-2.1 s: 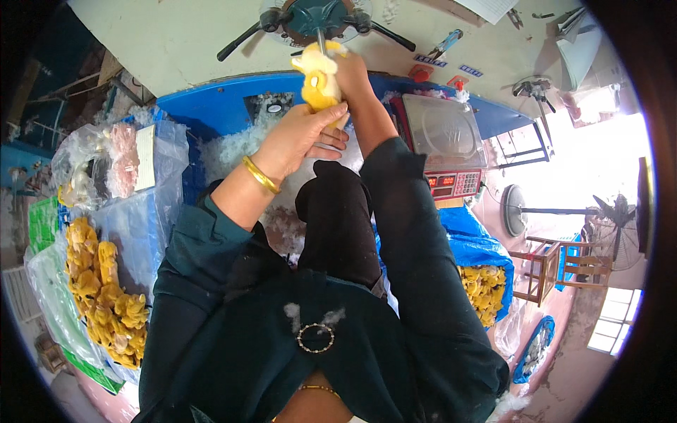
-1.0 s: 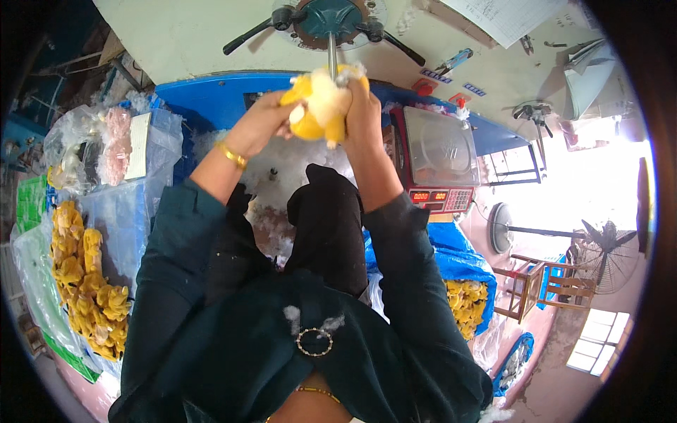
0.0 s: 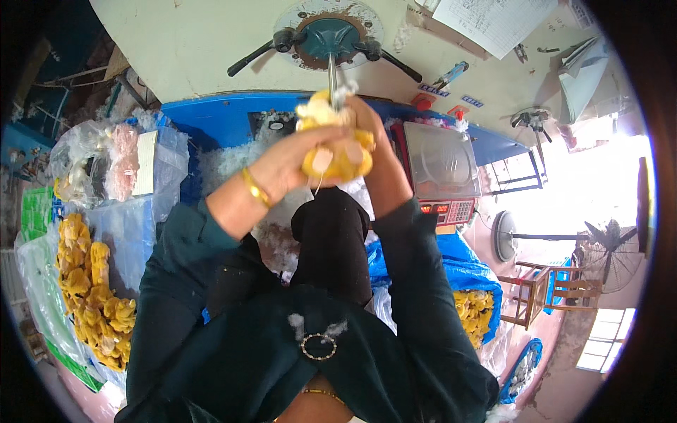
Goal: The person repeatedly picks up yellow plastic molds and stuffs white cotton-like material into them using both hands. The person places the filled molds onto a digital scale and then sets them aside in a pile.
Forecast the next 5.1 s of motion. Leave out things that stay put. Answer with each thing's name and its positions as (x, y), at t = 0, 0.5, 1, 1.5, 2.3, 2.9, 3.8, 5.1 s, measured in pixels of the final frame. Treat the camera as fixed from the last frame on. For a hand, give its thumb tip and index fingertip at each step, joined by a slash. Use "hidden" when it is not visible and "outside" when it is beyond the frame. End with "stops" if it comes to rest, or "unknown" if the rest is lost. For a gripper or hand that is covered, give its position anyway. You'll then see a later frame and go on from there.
yellow plush toy: (333, 140) (328, 175) (437, 169) (442, 167) (315, 76) (386, 157) hidden hidden
yellow plush toy: hidden hidden hidden hidden hidden hidden (157, 221) (329, 158)
left hand: (345, 127)/(353, 132) (335, 173)/(343, 176) (277, 198)/(285, 209) (275, 224)/(283, 232) (336, 118)/(338, 113) (292, 207)/(283, 186) (136, 217)/(143, 211) (313, 161)/(314, 148)
right hand: (339, 94)/(316, 97) (350, 132)/(328, 134) (454, 186)/(457, 192) (453, 184)/(473, 165) (338, 103)/(345, 111) (390, 196)/(392, 178) (238, 258)/(225, 251) (348, 157)/(356, 150)

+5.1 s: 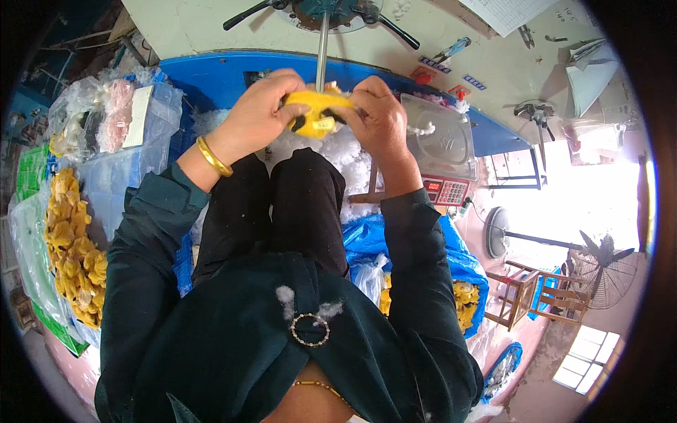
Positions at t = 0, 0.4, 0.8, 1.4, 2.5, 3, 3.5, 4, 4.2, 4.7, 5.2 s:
yellow plush toy: (316, 111) (323, 105) (315, 86) (299, 92) (324, 103) (324, 92) (323, 82) (317, 98) (308, 102) (314, 113) (317, 70)
left hand: (299, 112)/(301, 99) (299, 89)/(305, 80) (304, 66)/(304, 58) (330, 52)/(316, 52) (334, 83)/(308, 93) (337, 81)/(309, 91) (331, 102)/(304, 99) (314, 119)/(301, 95) (297, 124)/(288, 101) (310, 131)/(289, 119) (311, 110)/(308, 100)
right hand: (337, 112)/(346, 107) (345, 112)/(354, 110) (318, 105)/(334, 105) (316, 110)/(321, 118) (310, 130)/(329, 131) (304, 95)/(322, 109) (345, 66)/(332, 84) (348, 58)/(335, 79) (352, 81)/(328, 97) (340, 87)/(321, 86) (317, 58)/(313, 50)

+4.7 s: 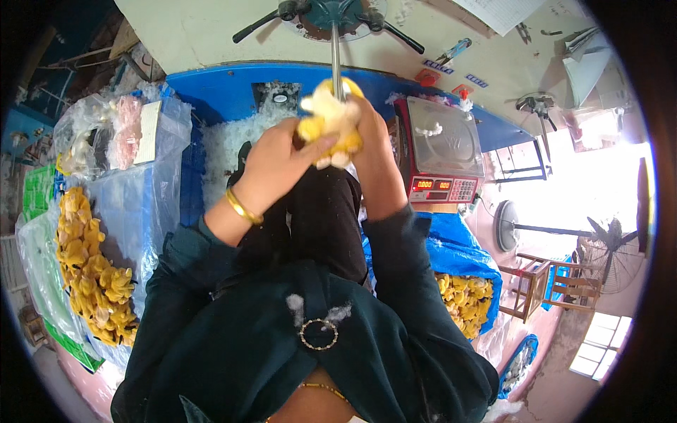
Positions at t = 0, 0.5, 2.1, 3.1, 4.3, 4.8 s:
yellow plush toy: (332, 123) (331, 79) (327, 84) (341, 92) (404, 135) (445, 154)
left hand: (331, 140)/(309, 129) (327, 119)/(323, 110) (315, 85)/(315, 85) (348, 81)/(355, 82) (310, 140)/(321, 150) (293, 168)/(303, 174)
right hand: (354, 96)/(335, 95) (329, 67)/(324, 60) (353, 63)/(342, 64) (342, 60)/(327, 62) (432, 124)/(419, 124) (448, 192)/(457, 191)

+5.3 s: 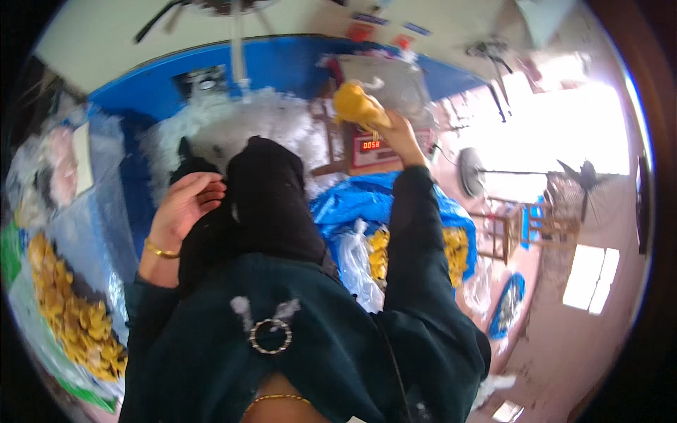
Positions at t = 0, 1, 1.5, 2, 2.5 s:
yellow plush toy: hidden (76, 258) (119, 189) (219, 205) (240, 164)
left hand: (204, 176)/(217, 175) (83, 250)/(80, 257) (90, 195)/(104, 172) (190, 169)/(199, 165) (234, 183)/(236, 169)
right hand: (372, 123)/(378, 114) (374, 172)/(376, 169) (197, 183)/(179, 159) (214, 204)/(216, 188) (263, 151)/(263, 141)

